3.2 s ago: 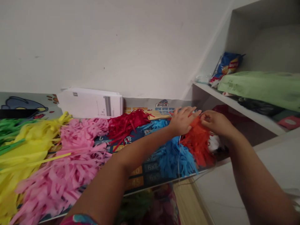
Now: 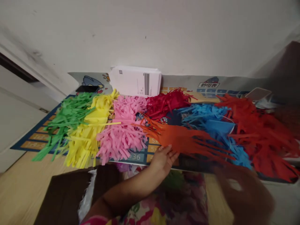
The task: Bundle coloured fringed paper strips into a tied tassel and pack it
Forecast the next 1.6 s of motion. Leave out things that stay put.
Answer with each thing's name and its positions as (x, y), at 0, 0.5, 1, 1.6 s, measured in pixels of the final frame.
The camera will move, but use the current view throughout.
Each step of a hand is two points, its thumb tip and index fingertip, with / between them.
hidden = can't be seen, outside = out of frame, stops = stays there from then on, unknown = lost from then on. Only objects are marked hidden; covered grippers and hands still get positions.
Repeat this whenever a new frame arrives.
orange fringed paper sheet: (179, 139) (176, 136) (174, 139) (169, 142)
left hand: (173, 145)/(168, 145) (173, 155)/(177, 150) (169, 153)/(175, 151) (161, 140)/(159, 143)
right hand: (208, 164)/(209, 162) (185, 151)/(180, 147) (180, 160)/(173, 151) (177, 139)/(178, 142)

